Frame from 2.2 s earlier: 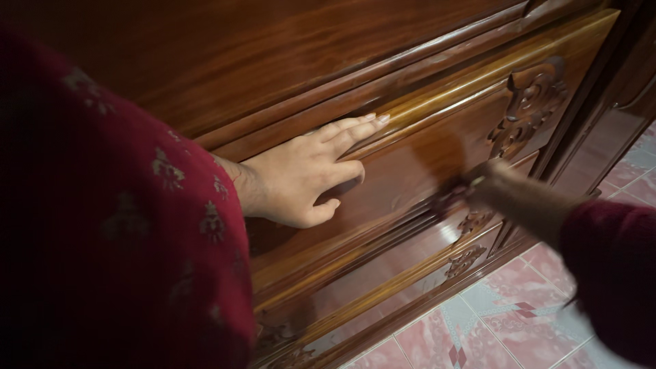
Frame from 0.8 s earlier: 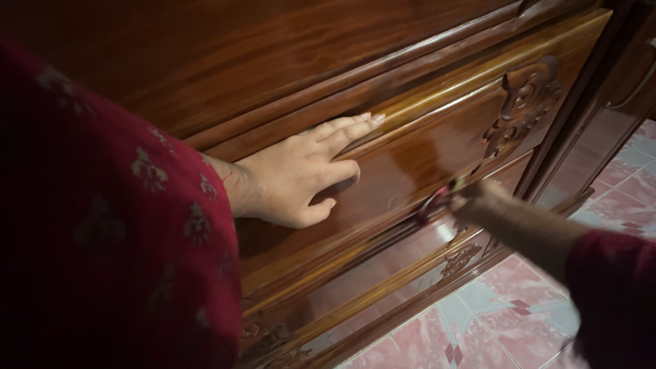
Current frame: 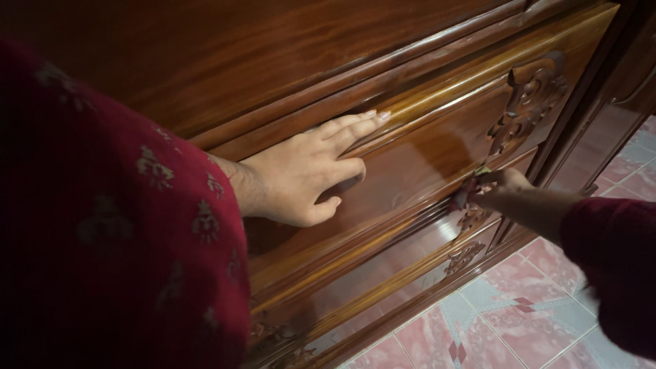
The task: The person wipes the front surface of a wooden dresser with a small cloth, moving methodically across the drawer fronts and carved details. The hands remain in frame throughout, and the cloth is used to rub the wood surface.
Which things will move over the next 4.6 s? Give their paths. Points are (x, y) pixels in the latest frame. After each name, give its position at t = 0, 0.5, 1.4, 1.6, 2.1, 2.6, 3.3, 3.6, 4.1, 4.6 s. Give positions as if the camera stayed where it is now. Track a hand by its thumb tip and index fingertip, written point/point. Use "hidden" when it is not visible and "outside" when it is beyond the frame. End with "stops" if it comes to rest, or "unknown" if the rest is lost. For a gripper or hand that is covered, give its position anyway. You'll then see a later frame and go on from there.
small dark red patterned cloth: (467, 190) (371, 246) (367, 203) (450, 141) (411, 132) (340, 170) (275, 199) (353, 155) (279, 192) (356, 180)
left hand: (337, 201)/(350, 180) (336, 200)/(350, 179) (325, 197)/(337, 174) (327, 197)/(345, 173) (331, 193)/(354, 175) (177, 270)/(194, 260) (182, 289)/(188, 260) (169, 289)/(184, 257) (169, 293)/(186, 257) (183, 289)/(196, 260)
right hand: (476, 178)/(476, 175) (392, 229)/(374, 234) (381, 189)/(371, 184) (463, 115)/(461, 116) (422, 97)/(430, 90) (351, 136)/(349, 132) (280, 168)/(286, 168) (360, 116)/(356, 121) (306, 164)/(306, 156) (381, 154)/(378, 151)

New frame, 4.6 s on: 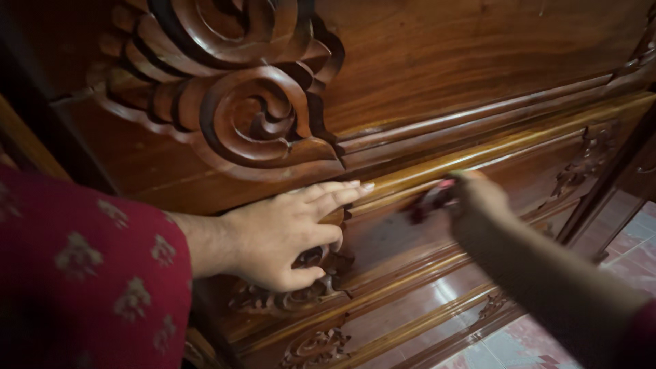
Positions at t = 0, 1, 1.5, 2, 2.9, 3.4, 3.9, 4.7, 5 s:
small dark red patterned cloth: (433, 200) (326, 258) (445, 234) (439, 213) (363, 236) (367, 240) (366, 241) (394, 250) (383, 224)
left hand: (315, 274)/(323, 250) (325, 273)/(329, 250) (326, 269)/(325, 246) (328, 268)/(319, 247) (331, 271)/(346, 242) (333, 274)/(343, 248) (333, 265)/(347, 242) (331, 271)/(346, 244) (332, 272)/(342, 246)
right hand: (462, 179)/(456, 177) (356, 248)/(339, 249) (453, 217)/(448, 223) (438, 194)/(426, 198) (379, 199)/(362, 211) (380, 201)/(371, 218) (376, 193)/(369, 220) (396, 215)/(380, 221) (400, 174)/(383, 187)

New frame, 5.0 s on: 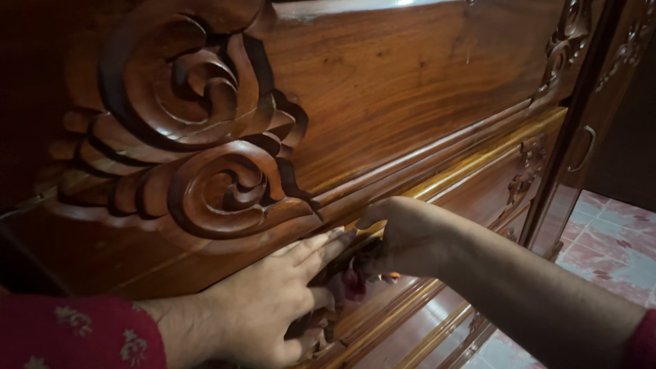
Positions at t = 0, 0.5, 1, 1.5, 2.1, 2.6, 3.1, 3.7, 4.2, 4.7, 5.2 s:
small dark red patterned cloth: (357, 275) (382, 253) (355, 276) (368, 268) (370, 259) (408, 238) (392, 270) (438, 265) (445, 261) (461, 251) (467, 236)
left hand: (313, 341)/(320, 308) (315, 340)/(314, 305) (311, 339)/(319, 296) (308, 338)/(322, 296) (302, 326)/(323, 301) (379, 290)/(387, 256) (371, 289)/(379, 262) (394, 287)/(404, 259) (394, 280)/(393, 263) (390, 285)/(387, 270) (390, 286)/(394, 267)
right hand: (365, 223)/(351, 236) (392, 218)/(387, 228) (369, 246)/(357, 253) (380, 237)/(367, 238) (392, 237)/(385, 234) (429, 216)/(422, 216) (410, 239)/(393, 243) (440, 236)/(422, 237) (456, 230)/(444, 233) (471, 227)/(456, 222) (471, 218)/(471, 213)

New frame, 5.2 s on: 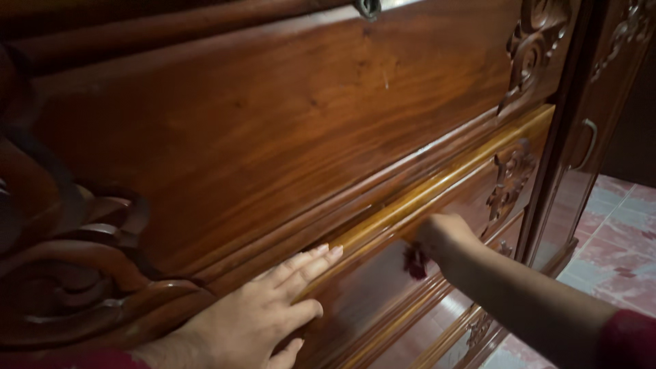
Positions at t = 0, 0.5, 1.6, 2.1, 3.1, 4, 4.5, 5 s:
small dark red patterned cloth: (417, 259) (450, 225) (348, 271) (385, 216) (383, 236) (425, 232) (419, 259) (437, 230)
left hand: (301, 343)/(311, 318) (300, 343)/(305, 320) (294, 343)/(287, 323) (294, 347)/(287, 329) (301, 348)/(329, 299) (305, 347)/(323, 292) (306, 345)/(325, 294) (309, 345)/(324, 299)
right hand: (419, 241)/(422, 232) (435, 221)/(438, 216) (364, 278)/(363, 232) (383, 223)/(376, 219) (384, 224)/(373, 220) (429, 222)/(428, 220) (422, 228)/(419, 232) (436, 224)/(441, 208)

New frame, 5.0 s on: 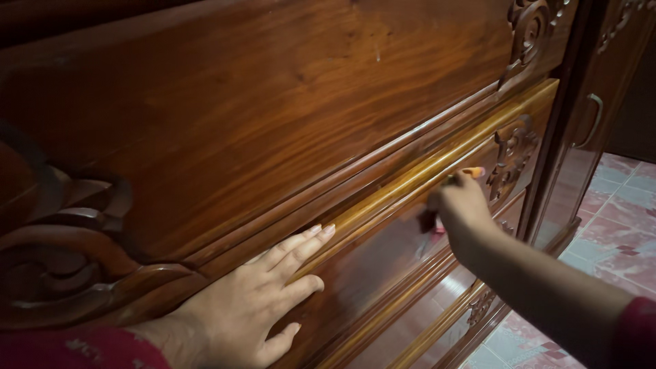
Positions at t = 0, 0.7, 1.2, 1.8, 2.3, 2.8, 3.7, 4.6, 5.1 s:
small dark red patterned cloth: (436, 212) (429, 271) (381, 310) (368, 330) (441, 268) (432, 273) (409, 310) (329, 319) (324, 268)
left hand: (300, 329)/(316, 283) (298, 325)/(311, 287) (296, 325)/(306, 291) (301, 324)/(297, 303) (298, 323)/(294, 307) (297, 326)/(293, 308) (303, 324)/(297, 307) (300, 325)/(298, 305) (266, 331)/(290, 279)
right hand: (434, 206)/(440, 189) (446, 233)/(440, 235) (396, 289)/(389, 288) (381, 307)/(377, 305) (450, 249)/(441, 253) (449, 250)/(439, 259) (411, 279)/(405, 278) (351, 285)/(346, 286) (318, 237)/(317, 221)

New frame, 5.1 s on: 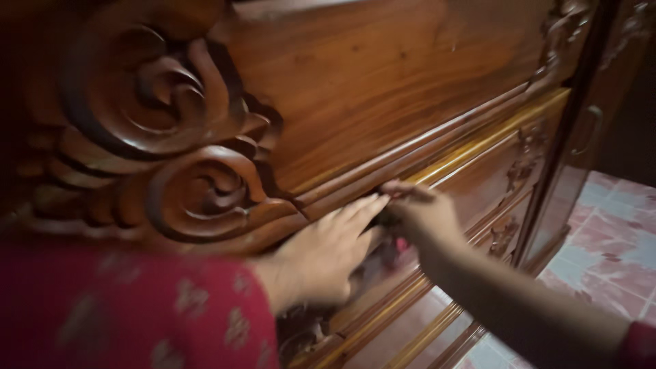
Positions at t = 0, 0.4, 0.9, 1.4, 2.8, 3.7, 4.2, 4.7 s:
small dark red patterned cloth: (394, 232) (278, 282) (230, 300) (200, 313) (300, 294) (235, 358) (305, 284) (338, 250)
left hand: (354, 276)/(375, 235) (216, 366)/(247, 315) (167, 359)/(179, 329) outside/(98, 367) outside/(221, 301) outside/(226, 305) outside/(251, 285) outside/(266, 275)
right hand: (391, 205)/(387, 194) (272, 298)/(276, 268) (235, 312)/(230, 290) (215, 326)/(179, 306) (313, 275)/(313, 270) (239, 343)/(237, 339) (318, 305)/(306, 288) (345, 246)/(345, 240)

